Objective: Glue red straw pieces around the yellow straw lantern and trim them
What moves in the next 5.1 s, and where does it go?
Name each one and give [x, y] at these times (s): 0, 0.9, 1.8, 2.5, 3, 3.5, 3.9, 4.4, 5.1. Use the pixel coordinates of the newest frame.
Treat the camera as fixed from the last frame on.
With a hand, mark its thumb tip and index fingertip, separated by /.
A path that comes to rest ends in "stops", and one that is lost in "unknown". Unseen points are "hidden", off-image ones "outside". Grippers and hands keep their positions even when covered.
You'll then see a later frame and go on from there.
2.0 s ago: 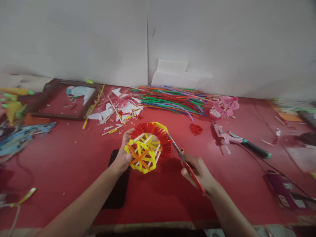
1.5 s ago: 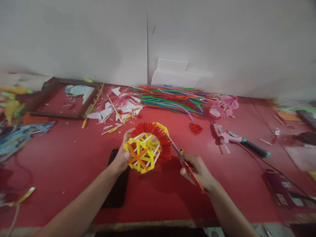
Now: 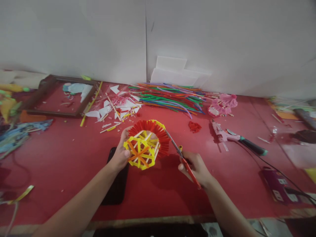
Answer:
yellow straw lantern with red fringe: [147, 144] [148, 147] [148, 147] [150, 150] [156, 159] [161, 151] [159, 150] [146, 138] [144, 141]
red-handled scissors: [181, 156] [184, 159] [185, 158] [187, 150] [182, 141] [184, 139] [187, 137] [186, 155] [179, 160]
left hand: [129, 151]/[135, 124] [129, 155]/[134, 129] [131, 154]/[135, 129] [134, 152]/[140, 131] [140, 150]/[149, 142] [135, 147]/[142, 138] [143, 157]/[149, 133] [133, 148]/[133, 122] [129, 153]/[130, 128]
right hand: [174, 165]/[186, 167] [175, 167]/[189, 169] [178, 165]/[189, 166] [179, 154]/[186, 163] [172, 148]/[174, 156] [173, 142]/[170, 142] [177, 142]/[176, 146] [181, 162]/[184, 173] [174, 165]/[181, 172]

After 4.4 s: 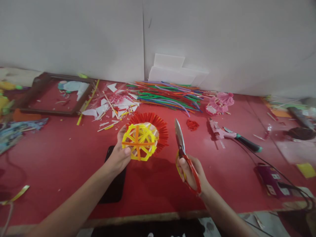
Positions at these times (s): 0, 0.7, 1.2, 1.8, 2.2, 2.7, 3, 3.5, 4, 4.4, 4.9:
yellow straw lantern with red fringe: [144, 136] [142, 139] [143, 141] [143, 141] [143, 142] [143, 143] [143, 143] [144, 144] [145, 145] [143, 147] [144, 148]
red-handled scissors: [184, 153] [177, 158] [178, 159] [177, 159] [179, 160] [180, 161] [180, 162] [181, 159] [183, 160] stops
left hand: [131, 146]/[131, 121] [127, 151]/[128, 127] [128, 151]/[130, 127] [126, 150]/[129, 128] [125, 149]/[130, 127] [124, 151]/[130, 130] [126, 151]/[130, 127] [124, 152]/[130, 130] [127, 153]/[130, 128] [122, 153]/[128, 129] [126, 155]/[129, 128]
right hand: [178, 159]/[182, 170] [172, 163]/[179, 169] [171, 164]/[180, 169] [172, 165]/[180, 169] [174, 166]/[182, 169] [170, 169]/[185, 170] [168, 168]/[184, 171] [174, 166]/[186, 168] [176, 169]/[187, 170] stops

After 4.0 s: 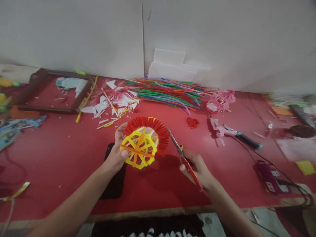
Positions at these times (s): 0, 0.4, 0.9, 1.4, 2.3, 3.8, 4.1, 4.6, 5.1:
yellow straw lantern with red fringe: [144, 142] [143, 144] [144, 145] [141, 145] [141, 148] [142, 149] [144, 150] [145, 151] [141, 151]
left hand: [126, 151]/[129, 125] [121, 151]/[127, 126] [125, 152]/[129, 125] [119, 152]/[127, 124] [118, 154]/[127, 126] [119, 155]/[126, 128] [123, 156]/[129, 126] [125, 157]/[133, 126] [122, 155]/[131, 126]

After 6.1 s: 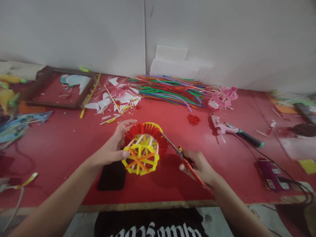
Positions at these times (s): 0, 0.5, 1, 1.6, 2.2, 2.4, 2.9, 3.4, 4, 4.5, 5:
yellow straw lantern with red fringe: [145, 148] [145, 149] [144, 149] [145, 149] [145, 149] [146, 152] [151, 147] [157, 140] [158, 142] [146, 136] [151, 143]
red-handled scissors: [183, 157] [183, 157] [183, 158] [183, 158] [185, 158] [185, 151] [184, 136] [182, 135] [182, 136] [187, 149] [190, 155]
left hand: [128, 154]/[136, 123] [129, 155]/[137, 124] [128, 154]/[137, 124] [130, 155]/[138, 125] [129, 155]/[138, 125] [135, 155]/[140, 126] [138, 139]/[142, 125] [133, 136]/[144, 127] [140, 146]/[142, 126] [124, 140]/[132, 118] [135, 151]/[139, 121]
right hand: [176, 166]/[188, 165] [177, 166]/[188, 166] [177, 167]/[189, 166] [178, 167]/[189, 166] [175, 166]/[189, 166] [179, 158]/[188, 163] [173, 141]/[180, 148] [173, 145]/[176, 147] [170, 145]/[175, 145] [182, 158]/[184, 159] [186, 166]/[186, 165]

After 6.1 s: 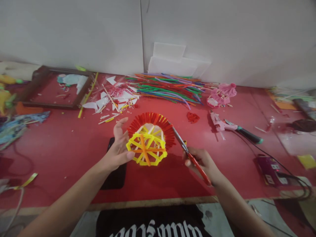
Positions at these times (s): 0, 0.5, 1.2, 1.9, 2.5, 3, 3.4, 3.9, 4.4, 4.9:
yellow straw lantern with red fringe: [150, 140] [149, 140] [146, 141] [148, 143] [148, 144] [146, 145] [146, 144] [146, 146] [145, 144] [150, 140]
red-handled scissors: [187, 152] [186, 153] [185, 151] [185, 153] [185, 153] [185, 154] [185, 153] [185, 154] [186, 147] [180, 133]
left hand: [134, 149]/[128, 117] [135, 150]/[128, 117] [132, 150]/[126, 119] [132, 152]/[129, 123] [132, 153]/[130, 122] [133, 153]/[133, 123] [130, 153]/[130, 121] [132, 155]/[136, 124] [129, 151]/[132, 121] [136, 141]/[141, 123]
right hand: [182, 162]/[187, 164] [177, 162]/[191, 166] [180, 160]/[189, 162] [181, 163]/[190, 164] [178, 162]/[191, 163] [176, 163]/[190, 164] [179, 163]/[190, 164] [178, 165]/[192, 165] [176, 153]/[186, 158] [169, 139]/[176, 145]

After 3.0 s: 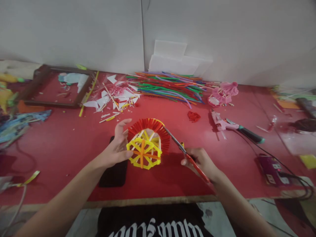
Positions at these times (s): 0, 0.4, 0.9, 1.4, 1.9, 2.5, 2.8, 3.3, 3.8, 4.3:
yellow straw lantern with red fringe: [147, 144] [146, 143] [147, 144] [145, 142] [151, 138] [156, 133] [156, 134] [155, 140] [152, 141] [150, 140]
red-handled scissors: [185, 153] [185, 151] [186, 153] [187, 146] [181, 132] [182, 131] [183, 132] [184, 140] [191, 153] [190, 154]
left hand: [133, 151]/[134, 121] [130, 151]/[131, 119] [133, 153]/[136, 122] [130, 150]/[133, 119] [136, 139]/[141, 121] [133, 134]/[143, 124] [137, 137]/[142, 125] [138, 150]/[137, 124] [139, 153]/[132, 121] [137, 151]/[131, 119]
right hand: [177, 162]/[191, 163] [180, 162]/[191, 163] [179, 164]/[192, 163] [177, 152]/[187, 157] [170, 138]/[176, 144] [171, 139]/[176, 144] [170, 139]/[176, 145] [171, 149]/[175, 149] [185, 165]/[188, 163] [187, 167]/[191, 165]

